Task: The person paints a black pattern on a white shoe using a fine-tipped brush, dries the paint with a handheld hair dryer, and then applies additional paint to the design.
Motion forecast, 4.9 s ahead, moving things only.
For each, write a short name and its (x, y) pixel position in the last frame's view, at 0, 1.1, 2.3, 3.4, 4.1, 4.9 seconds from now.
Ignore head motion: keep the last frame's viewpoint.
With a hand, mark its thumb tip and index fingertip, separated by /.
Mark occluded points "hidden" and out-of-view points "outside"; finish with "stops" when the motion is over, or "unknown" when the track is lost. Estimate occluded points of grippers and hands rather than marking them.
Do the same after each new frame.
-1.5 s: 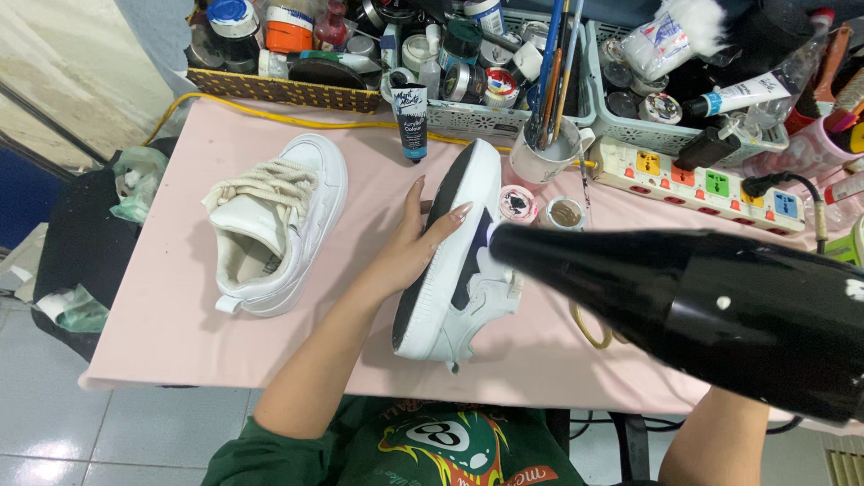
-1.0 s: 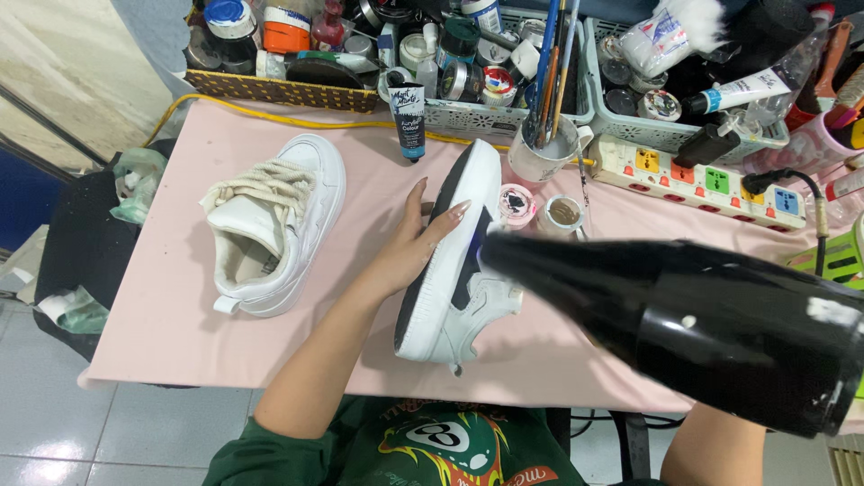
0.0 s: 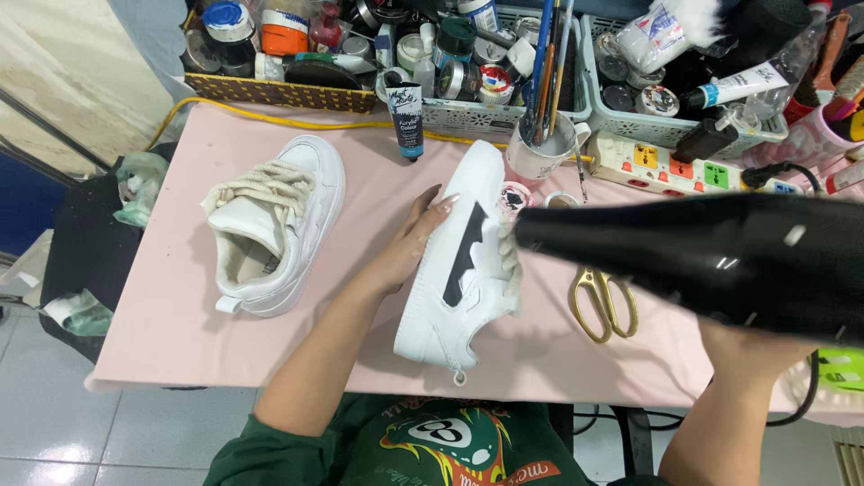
white sneaker with black painted pattern: (462, 259) (459, 277) (498, 314) (465, 291) (458, 279) (430, 214)
black hair dryer: (722, 259) (737, 239) stops
left hand: (445, 206)/(439, 186) (401, 304)/(406, 267) (503, 388)/(500, 347) (408, 294)/(423, 271) (416, 261)/(443, 264) (378, 203)/(432, 199)
right hand: (707, 266)/(743, 259) (749, 301)/(781, 290) (476, 377)/(532, 363) (529, 314)/(542, 262) (497, 291)/(537, 234) (583, 178)/(592, 170)

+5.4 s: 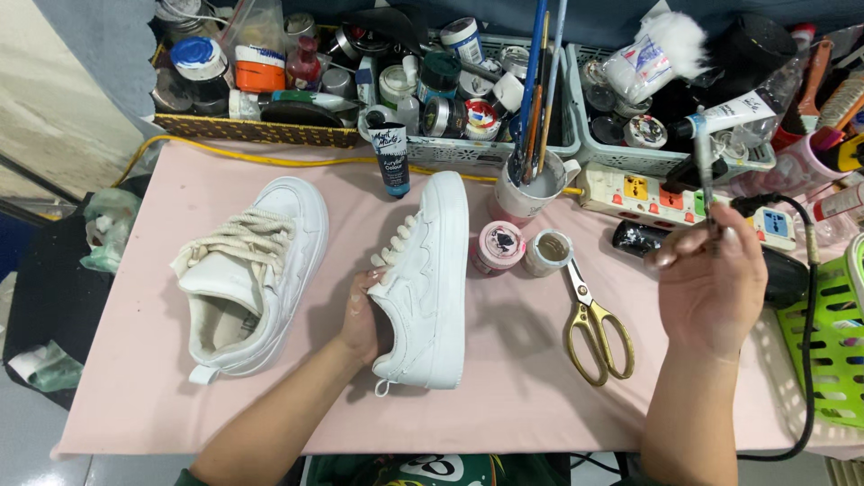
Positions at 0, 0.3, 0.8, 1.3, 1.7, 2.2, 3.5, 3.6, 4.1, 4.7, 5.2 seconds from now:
white sneaker with black painted pattern: (421, 283) (410, 273) (413, 292) (414, 294) (415, 295) (415, 296) (411, 296) (408, 300) (415, 298) (433, 278) (432, 269)
fine-tipped paintbrush with clear handle: (707, 189) (661, 254) (598, 274) (596, 273) (595, 275) (599, 274) (541, 298) (533, 299) (529, 317) (549, 316) (545, 316)
left hand: (377, 273)/(427, 261) (367, 267)/(405, 265) (385, 277)/(412, 277) (388, 276)/(415, 280) (389, 277)/(417, 276) (393, 274)/(421, 278) (398, 287)/(397, 273) (400, 288)/(411, 276) (404, 289)/(413, 276) (406, 289)/(410, 271) (403, 292)/(407, 271)
right hand: (723, 240)/(718, 216) (642, 243)/(624, 245) (568, 263)/(575, 260) (559, 262)/(567, 261) (559, 261)/(566, 262) (559, 261)/(566, 262) (503, 297)/(509, 297) (496, 297)/(504, 298) (498, 308)/(510, 308) (522, 304)/(529, 307) (511, 303)/(516, 307)

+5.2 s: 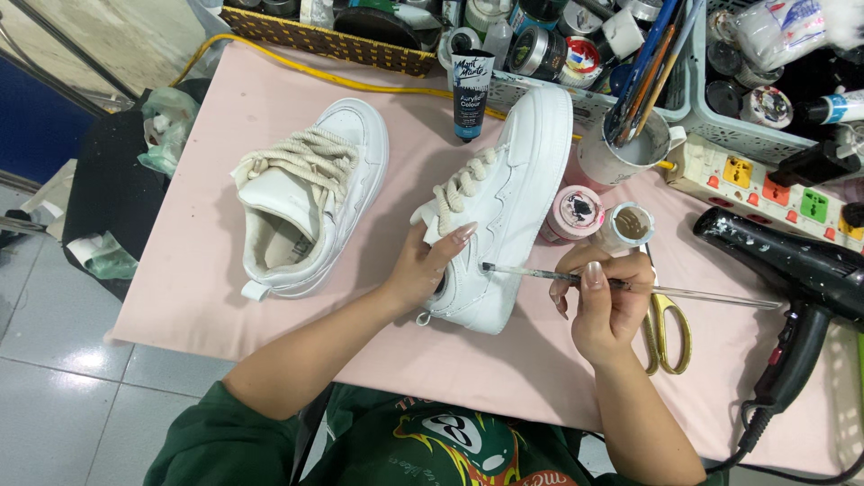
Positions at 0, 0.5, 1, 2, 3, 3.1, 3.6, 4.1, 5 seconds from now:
fine-tipped paintbrush with clear handle: (632, 286) (636, 291) (639, 306) (631, 307) (629, 307) (635, 308) (630, 310) (636, 312) (629, 315)
right hand: (595, 266)/(599, 271) (594, 271)/(602, 274) (591, 277)/(602, 281) (586, 280)/(595, 284) stops

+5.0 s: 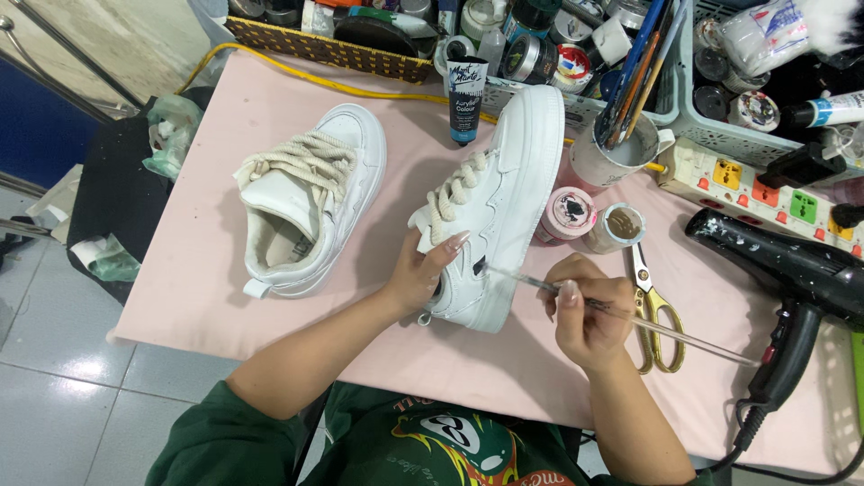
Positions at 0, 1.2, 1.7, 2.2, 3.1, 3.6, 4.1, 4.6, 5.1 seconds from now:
fine-tipped paintbrush with clear handle: (621, 315) (604, 355) (599, 348) (611, 340) (618, 342) (609, 335) (647, 316) (605, 330) (638, 307)
right hand: (574, 283)/(586, 283) (551, 312)/(563, 317) (551, 304)/(563, 306) (564, 300)/(574, 302) (564, 296)/(570, 303) (562, 291)/(569, 296) (616, 287)/(625, 287) (555, 290)/(570, 293) (603, 279)/(611, 283)

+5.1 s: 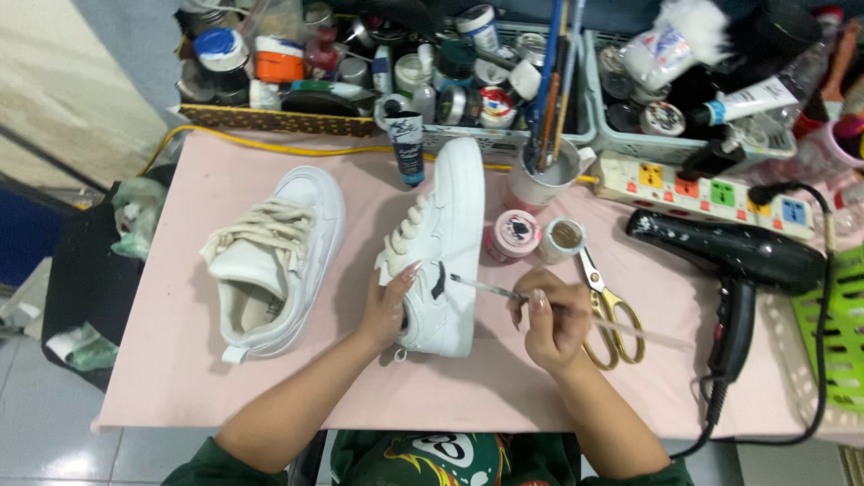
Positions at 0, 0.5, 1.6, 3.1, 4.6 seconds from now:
white sneaker with black painted pattern: (436, 251) (480, 235) (590, 241) (433, 227) (431, 226)
fine-tipped paintbrush with clear handle: (570, 313) (720, 308) (771, 342) (561, 309) (579, 209)
left hand: (406, 273)/(418, 264) (449, 274)/(458, 258) (555, 262)/(560, 244) (398, 259)/(412, 242) (399, 251)/(409, 229)
right hand: (537, 293)/(543, 296) (710, 297)/(698, 291) (698, 303)/(712, 309) (503, 277)/(511, 274) (516, 211)/(535, 209)

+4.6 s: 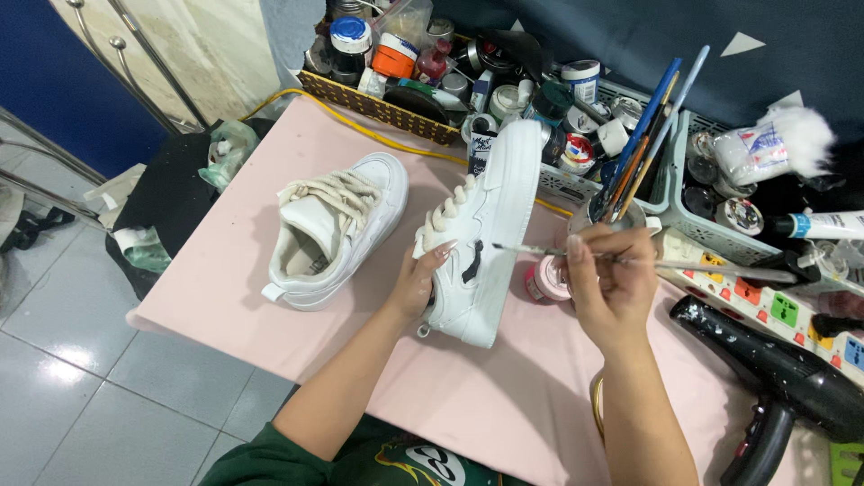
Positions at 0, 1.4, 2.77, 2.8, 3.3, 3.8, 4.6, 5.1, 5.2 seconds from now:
white sneaker with black painted pattern: (481, 238) (489, 245) (503, 353) (503, 354) (498, 348) stops
fine-tipped paintbrush with clear handle: (643, 262) (619, 300) outside outside outside outside outside outside outside
left hand: (444, 252)/(458, 235) (447, 260)/(455, 252) (456, 371)/(468, 340) stops
right hand: (577, 246)/(597, 249) (545, 263)/(562, 268) outside outside (561, 485)/outside (552, 479)/outside (553, 483)/outside stops

